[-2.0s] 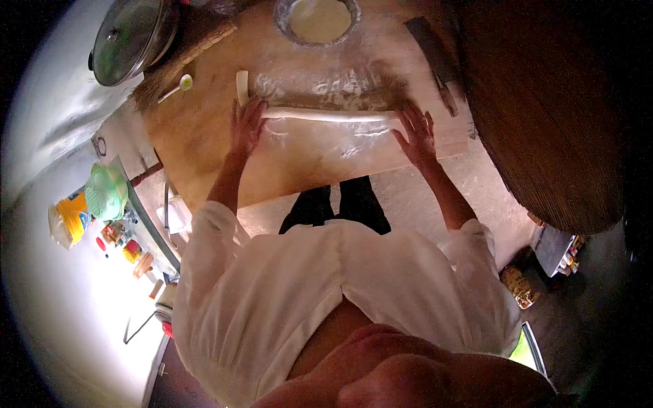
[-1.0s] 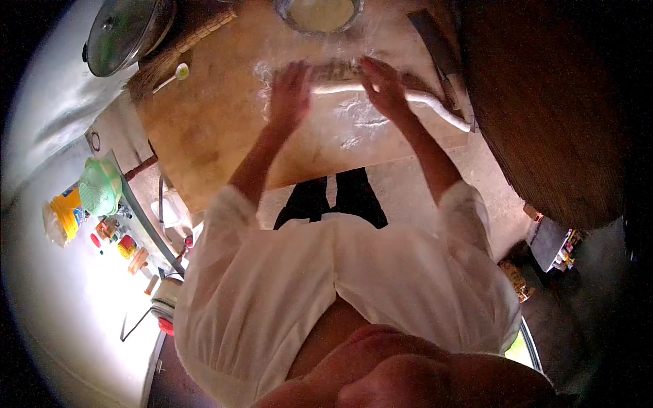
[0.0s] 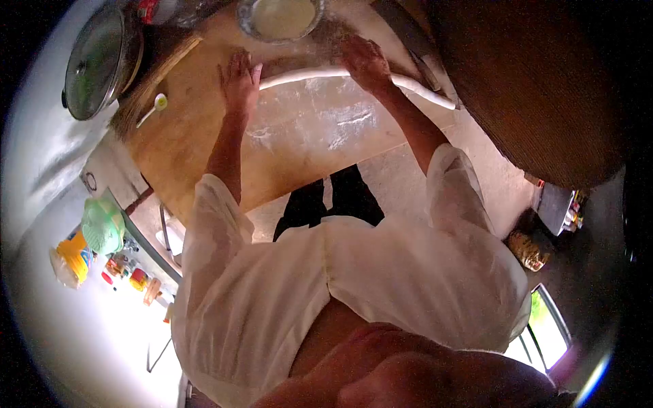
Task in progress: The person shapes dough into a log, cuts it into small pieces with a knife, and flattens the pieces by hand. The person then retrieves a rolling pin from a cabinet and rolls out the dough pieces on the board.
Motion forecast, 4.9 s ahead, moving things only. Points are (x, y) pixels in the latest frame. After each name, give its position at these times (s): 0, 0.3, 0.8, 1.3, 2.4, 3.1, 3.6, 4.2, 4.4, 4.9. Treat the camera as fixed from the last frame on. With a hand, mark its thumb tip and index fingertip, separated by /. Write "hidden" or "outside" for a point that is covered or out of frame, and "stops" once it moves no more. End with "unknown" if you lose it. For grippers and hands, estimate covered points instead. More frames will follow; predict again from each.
long white dough log: (342, 71) (355, 74) (320, 127) (294, 134) (273, 142) (278, 140) (277, 141) (269, 141) stops
kitchen cleaver: (410, 37) (410, 37) (410, 37) (410, 37) (386, 103) (367, 107) (363, 106) (364, 95) (351, 102) (353, 103)
left hand: (264, 71)/(256, 55) (313, 91)/(310, 76) (247, 106)/(232, 99) (320, 141)/(313, 121) (356, 110)/(353, 105) (360, 105)/(356, 103) (353, 114)/(350, 106) (341, 103)/(336, 100) stops
right hand: (341, 64)/(341, 50) (368, 84)/(373, 67) (377, 113)/(377, 99) (381, 104)/(379, 88) (399, 135)/(399, 127) (389, 137)/(388, 131) (384, 140)/(384, 130) (381, 127)/(383, 124) (371, 135)/(373, 129) (377, 133)/(376, 130)

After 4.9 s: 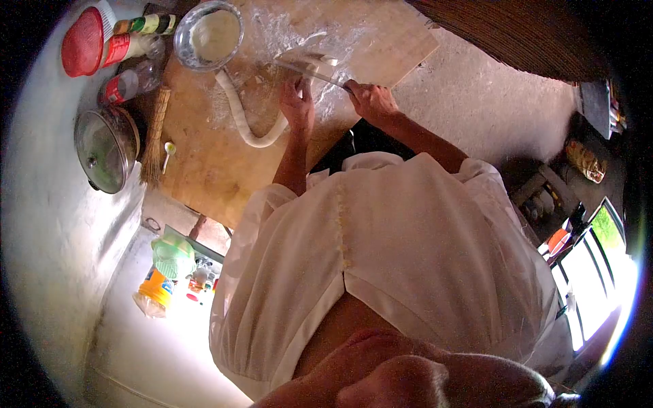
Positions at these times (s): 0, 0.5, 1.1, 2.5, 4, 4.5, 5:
kitchen cleaver: (317, 74) (314, 72) (317, 91) (307, 89) (318, 77) (317, 76) (319, 65)
left hand: (306, 82)/(300, 80) (309, 84)/(304, 80) (315, 102)/(309, 93) (301, 95)/(297, 93) (315, 90)/(311, 88) (316, 90)/(309, 87) (304, 86)/(294, 82)
right hand: (353, 92)/(351, 88) (347, 90)/(345, 83) (348, 107)/(349, 100) (339, 107)/(339, 103) (349, 92)/(348, 88) (349, 93)/(348, 87) (344, 88)/(346, 82)

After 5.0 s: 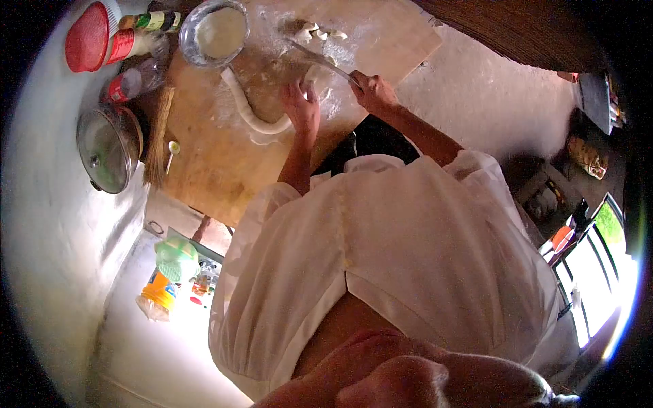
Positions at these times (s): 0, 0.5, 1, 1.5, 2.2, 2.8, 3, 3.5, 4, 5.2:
long white dough log: (267, 129) (266, 128) (265, 128) (267, 128) (266, 129) (263, 129) (264, 128) (271, 127) (278, 149) (276, 140)
kitchen cleaver: (325, 61) (315, 75) (314, 74) (319, 87) (318, 85) (304, 86) (304, 85) (312, 85) (293, 45) (319, 79)
left hand: (311, 82)/(301, 79) (311, 82)/(303, 80) (310, 85)/(304, 79) (318, 98)/(311, 91) (318, 98)/(312, 91) (305, 92)/(298, 91) (305, 93)/(298, 91) (265, 100)/(243, 99) (262, 144)/(243, 144) (313, 87)/(307, 83)
right hand: (351, 84)/(352, 78) (345, 91)/(345, 85) (343, 88)/(343, 81) (345, 102)/(348, 98) (346, 102)/(349, 97) (339, 103)/(339, 97) (338, 102)/(339, 97) (334, 97)/(338, 92) (331, 48)/(331, 44) (354, 93)/(352, 88)

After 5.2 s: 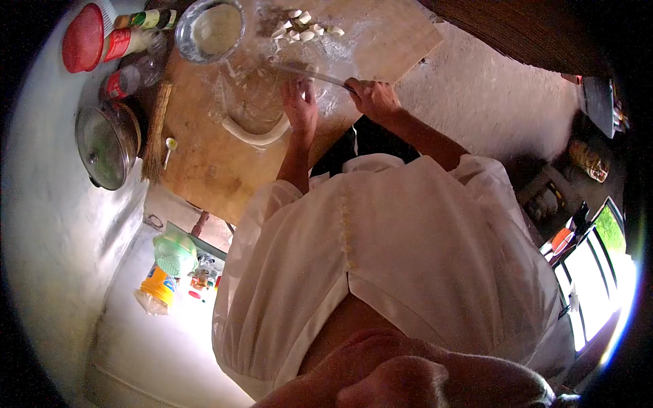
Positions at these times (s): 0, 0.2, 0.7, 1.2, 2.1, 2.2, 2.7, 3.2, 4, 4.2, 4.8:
kitchen cleaver: (315, 75) (316, 75) (315, 73) (308, 79) (306, 74) (312, 71) (315, 88) (314, 85) (304, 88) (304, 87) (303, 77)
left hand: (309, 83)/(304, 80) (308, 84)/(304, 79) (311, 89)/(302, 80) (297, 83)/(286, 82) (299, 88)/(290, 85) (302, 91)/(296, 85) (308, 99)/(302, 93) (307, 99)/(300, 91) (293, 98)/(284, 94) (294, 97)/(284, 94) (290, 103)/(279, 100)
right hand: (351, 90)/(349, 85) (350, 91)/(350, 85) (348, 89)/(347, 80) (340, 90)/(340, 87) (340, 87)/(339, 80) (340, 86)/(339, 80) (343, 101)/(343, 95) (345, 99)/(344, 93) (337, 99)/(338, 95) (339, 99)/(338, 94) (333, 93)/(334, 89)

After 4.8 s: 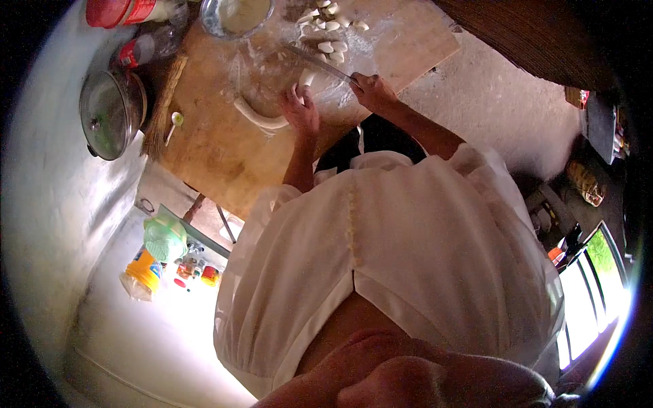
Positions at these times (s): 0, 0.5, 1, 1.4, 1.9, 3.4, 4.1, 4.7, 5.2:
long white dough log: (280, 121) (276, 122) (275, 122) (276, 122) (277, 122) (272, 124) (290, 117) stops
kitchen cleaver: (323, 65) (309, 77) (308, 76) (307, 73) (316, 88) (300, 85) (302, 57) (320, 77) (320, 77)
left hand: (306, 89)/(296, 85) (302, 86)/(293, 87) (300, 86)/(293, 87) (309, 93)/(302, 88) (313, 98)/(308, 92) (299, 96)/(294, 94) (321, 88)/(308, 82) (323, 88)/(315, 82) (322, 88)/(315, 81)
right hand: (351, 84)/(352, 81) (343, 90)/(346, 87) (340, 89)/(343, 86) (334, 85)/(337, 82) (344, 102)/(345, 97) (335, 101)/(334, 94) (336, 66)/(337, 62) (352, 89)/(354, 86) (356, 90)/(355, 84)

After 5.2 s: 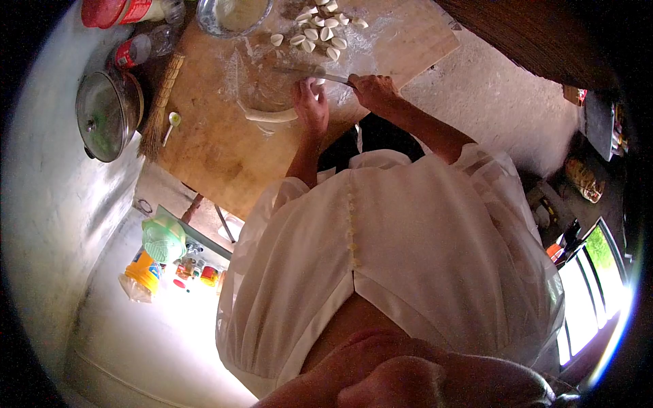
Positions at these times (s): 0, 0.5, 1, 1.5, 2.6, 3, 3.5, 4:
long white dough log: (291, 114) (285, 116) (282, 117) (282, 117) (285, 117) (283, 117) stops
kitchen cleaver: (319, 74) (319, 66) (308, 78) (305, 75) (312, 87) (313, 83) (310, 89) (296, 84)
left hand: (321, 86)/(314, 79) (308, 86)/(300, 83) (306, 87)/(298, 84) (310, 87)/(299, 83) (315, 98)/(311, 94) (314, 103)/(304, 93) (305, 98)/(296, 92) (307, 102)/(298, 95)
right hand: (355, 88)/(354, 82) (349, 82)/(351, 78) (344, 86)/(346, 83) (340, 85)/(340, 81) (348, 99)/(347, 94) (344, 97)/(344, 92) (338, 100)/(340, 95) (328, 92)/(329, 87)

